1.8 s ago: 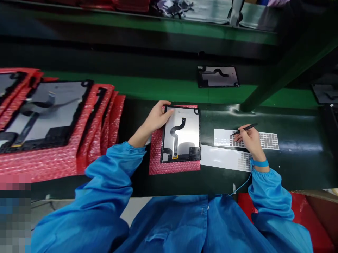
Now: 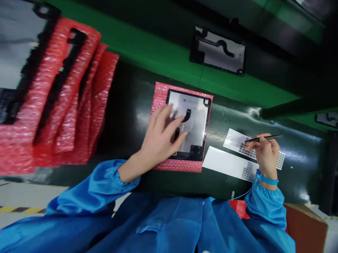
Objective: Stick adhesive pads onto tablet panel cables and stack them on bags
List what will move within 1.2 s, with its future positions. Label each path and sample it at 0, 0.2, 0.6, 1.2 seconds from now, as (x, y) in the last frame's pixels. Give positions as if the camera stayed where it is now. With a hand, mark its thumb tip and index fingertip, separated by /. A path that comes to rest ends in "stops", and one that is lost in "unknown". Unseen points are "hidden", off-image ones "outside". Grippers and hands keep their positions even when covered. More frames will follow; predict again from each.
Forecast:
black tweezers: (264, 138) (231, 126) (223, 115) (223, 115)
left hand: (185, 134)/(188, 121) (200, 147)/(201, 136) (201, 142)/(202, 128) (201, 141)/(202, 127)
right hand: (258, 135)/(255, 136) (231, 124)/(229, 125) (216, 112)/(217, 115) (215, 111)/(216, 115)

